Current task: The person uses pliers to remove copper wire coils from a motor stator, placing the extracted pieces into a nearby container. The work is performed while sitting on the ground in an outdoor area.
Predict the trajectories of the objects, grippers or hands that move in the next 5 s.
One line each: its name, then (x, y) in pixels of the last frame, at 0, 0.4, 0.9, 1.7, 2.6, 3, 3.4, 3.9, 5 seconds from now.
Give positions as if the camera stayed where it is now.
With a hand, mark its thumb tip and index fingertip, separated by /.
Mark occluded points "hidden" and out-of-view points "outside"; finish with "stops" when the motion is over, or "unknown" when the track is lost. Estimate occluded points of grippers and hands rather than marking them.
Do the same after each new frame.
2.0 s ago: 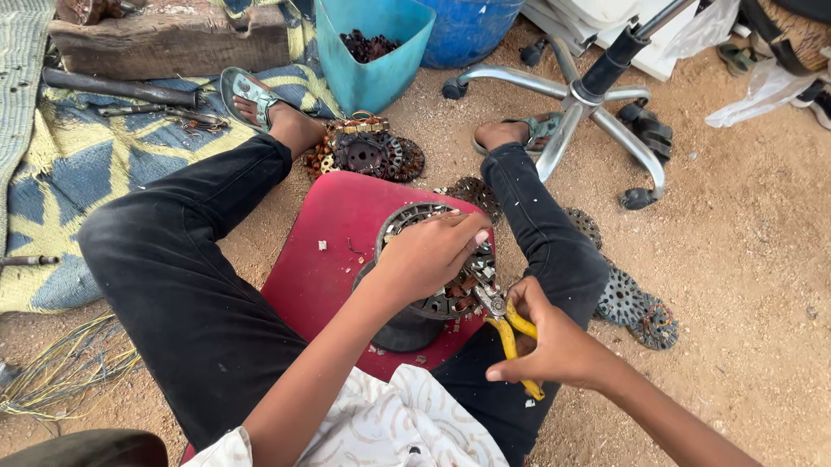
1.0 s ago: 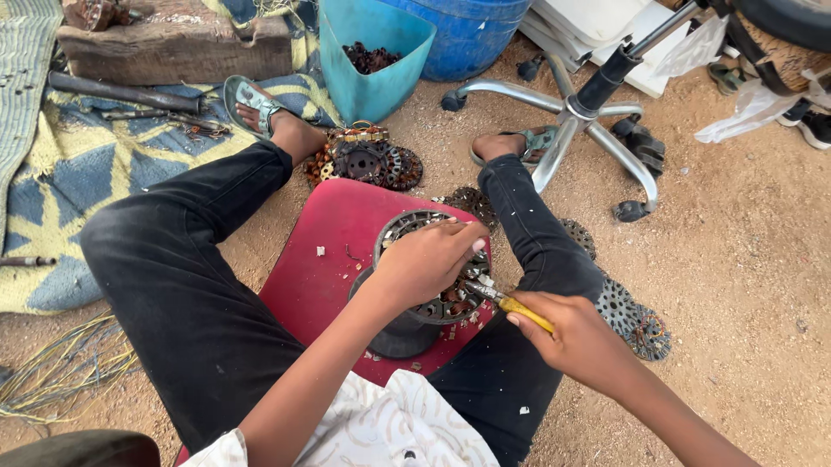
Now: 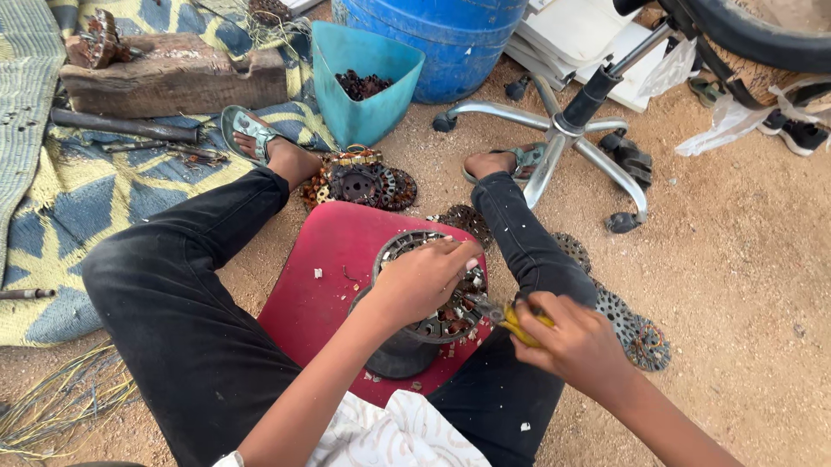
yellow-handled pliers: (508, 317) (502, 300) (512, 294) (526, 283) (526, 283) (523, 285) (523, 290) (501, 302) (506, 375)
dark stator with white insulation bits: (439, 293) (438, 292) (444, 291) (440, 282) (440, 282) (440, 282) (440, 282) (440, 282) (427, 280)
bunch of copper wire pieces: hidden hidden hidden (474, 271) (478, 254) (474, 257) (370, 229) (447, 269) hidden
left hand: (466, 269)/(474, 251) (468, 267)/(472, 252) (465, 261)/(479, 237) (509, 304)/(500, 248) (484, 277)/(486, 256) (481, 277)/(481, 258) (409, 210)/(381, 176) (473, 257)/(469, 263) (450, 326)/(450, 304)
right hand: (517, 340)/(521, 307) (515, 312)/(516, 277) (522, 303)/(512, 305) (524, 306)/(539, 293) (530, 309)/(555, 301) (527, 314)/(556, 309) (525, 315)/(550, 308) (510, 328)/(534, 313) (524, 394)/(517, 417)

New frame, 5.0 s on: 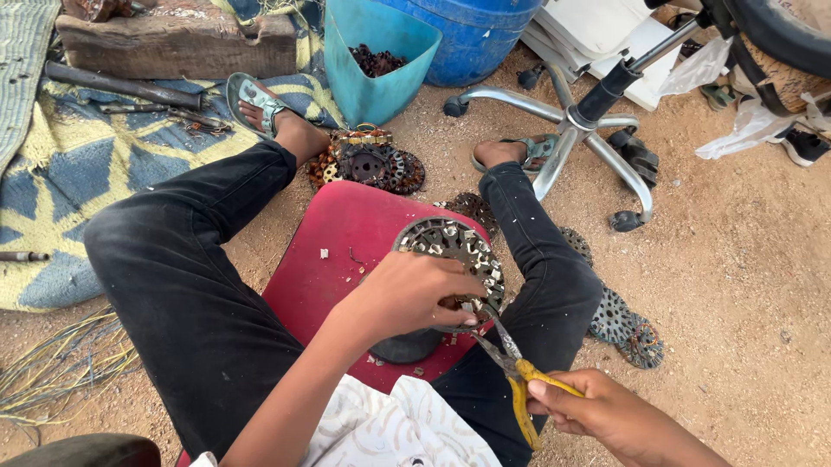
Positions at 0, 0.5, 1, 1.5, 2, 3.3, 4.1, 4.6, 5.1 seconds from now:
yellow-handled pliers: (518, 368) (525, 362) (500, 346) (501, 343) (516, 344) (544, 330) (516, 352) (496, 339) (491, 340)
bunch of copper wire pieces: hidden (432, 242) (443, 228) (443, 228) (444, 228) (457, 260) (458, 234) hidden hidden
left hand: (473, 318)/(473, 296) (462, 242)/(451, 211) (456, 226)/(447, 221) (453, 226)/(444, 221) (454, 228)/(445, 223) (501, 282)/(475, 264) (488, 244)/(463, 229) (483, 260)/(473, 243) (475, 255)/(476, 237)
right hand: (537, 389)/(526, 410) (539, 373)/(533, 396) (502, 363)/(500, 371) (500, 360)/(503, 382) (516, 368)/(536, 387) (549, 347)/(542, 372) (524, 368)/(520, 394) (506, 348)/(492, 378) (482, 359)/(510, 385)

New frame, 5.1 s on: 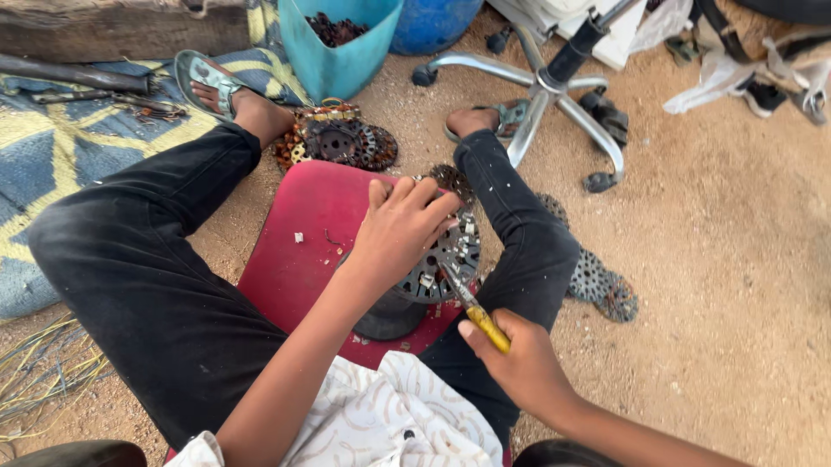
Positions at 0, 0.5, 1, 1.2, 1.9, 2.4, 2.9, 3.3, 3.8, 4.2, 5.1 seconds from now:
yellow-handled pliers: (473, 309) (479, 305) (479, 304) (478, 306) (470, 296) (468, 293) (479, 294) (481, 288) (482, 273) (487, 276) (489, 285)
right hand: (465, 328)/(494, 351) (479, 328)/(488, 328) (490, 307)/(474, 314) (471, 354)/(485, 308) (468, 314)/(474, 312) (464, 305)/(464, 306) (474, 305)/(478, 301) (481, 328)/(498, 282) (491, 287)/(502, 251) (485, 290)/(499, 280) (485, 322)/(506, 277)

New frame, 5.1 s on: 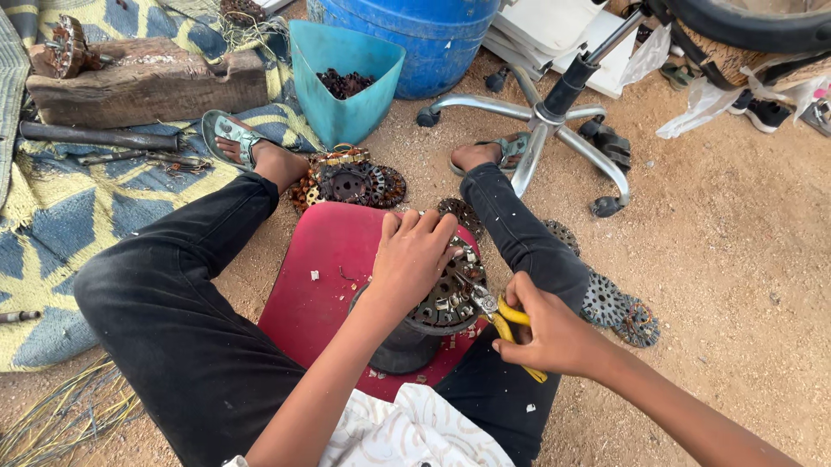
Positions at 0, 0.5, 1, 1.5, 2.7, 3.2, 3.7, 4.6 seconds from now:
yellow-handled pliers: (496, 311) (503, 290) (512, 280) (505, 283) (481, 292) (479, 295) (430, 250) (296, 286)
dark stator with white insulation bits: (439, 282) (439, 280) (438, 280) (434, 273) (434, 273) (434, 273) (434, 273) (427, 267)
bunch of copper wire pieces: hidden hidden hidden (445, 250) (326, 272) (341, 73) hidden hidden
left hand: (458, 250)/(446, 229) (456, 248)/(448, 226) (458, 239)/(446, 220) (479, 245)/(456, 240) (321, 249)/(320, 248) (289, 78)/(317, 113) (382, 258)/(413, 235) (312, 275)/(317, 280)
right hand: (495, 348)/(513, 303) (518, 313)/(520, 279) (520, 289)/(510, 288) (495, 304)/(505, 291) (489, 310)/(469, 311) (489, 314)/(474, 316) (461, 284)/(444, 281) (429, 327)/(424, 228)

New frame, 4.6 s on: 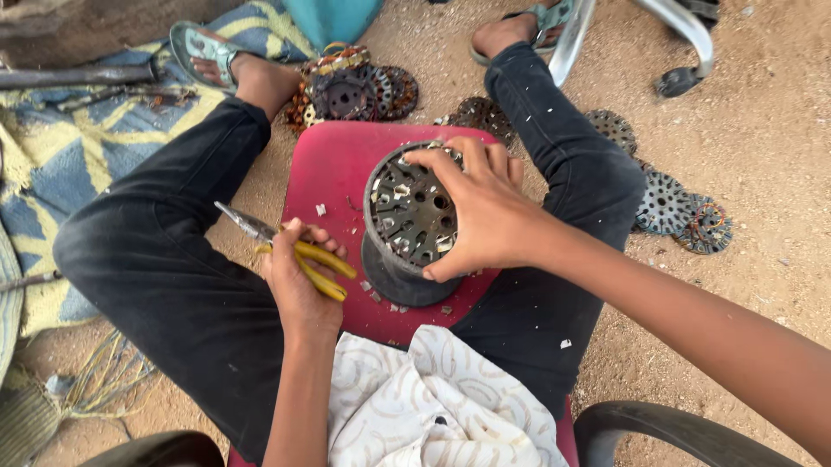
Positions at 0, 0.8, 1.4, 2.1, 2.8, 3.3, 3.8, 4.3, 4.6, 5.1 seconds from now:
yellow-handled pliers: (275, 241) (272, 245) (269, 248) (302, 260) (301, 270) (308, 270) (305, 274) (311, 273) (312, 269) (332, 258)
dark stator with white insulation bits: (426, 205) (716, 190) hidden hidden hidden hidden hidden hidden hidden (653, 227)
stator with copper coils: (448, 126) (448, 126) (448, 126) (448, 126) (448, 126) (445, 125) (440, 123) (412, 61) (417, 34) (411, 151)
bare dark stator disc: (482, 119) (482, 119) (482, 119) (473, 109) (501, 130) (499, 134) (497, 138) stops
left hand: (291, 226)/(301, 231) (291, 223)/(294, 233) (290, 227)/(295, 238) (322, 245)/(328, 254) (324, 257)/(328, 264) (330, 259)/(333, 268) (329, 262)/(332, 270) (338, 260)/(338, 268) (337, 258)/(339, 265) (357, 248)/(365, 255)
right hand: (434, 278)/(417, 154) (685, 172)/(752, 162) (509, 95)/(538, 38) (442, 132)/(475, 84) (447, 108)/(473, 103) (444, 139)/(442, 104) (427, 145)/(427, 136) (399, 42)/(415, 32) (414, 11)/outside (412, 184)/(431, 165)

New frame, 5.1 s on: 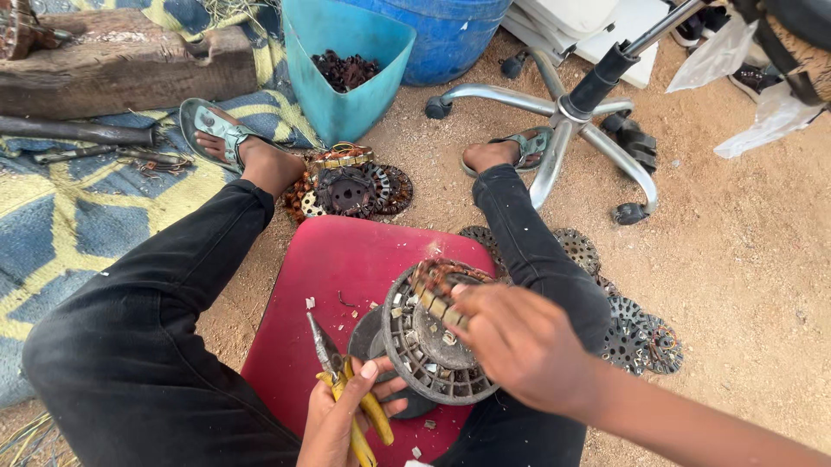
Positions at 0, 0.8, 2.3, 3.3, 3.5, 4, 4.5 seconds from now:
yellow-handled pliers: (336, 374) (464, 444) (505, 381) (534, 442) (528, 443) (518, 442) (507, 438)
stator with copper coils: (451, 293) (466, 326) (469, 346) (474, 343) (472, 340) (468, 328) (462, 329)
left hand: (366, 366)/(370, 371) (471, 443)/(472, 409) (478, 323)/(488, 306) (478, 307)/(479, 301) (476, 306)/(468, 287) (453, 301)/(454, 280) (441, 303)/(451, 283)
right hand: (454, 331)/(478, 319) outside/(496, 456) (506, 404)/(511, 378) outside outside outside outside/(505, 464)

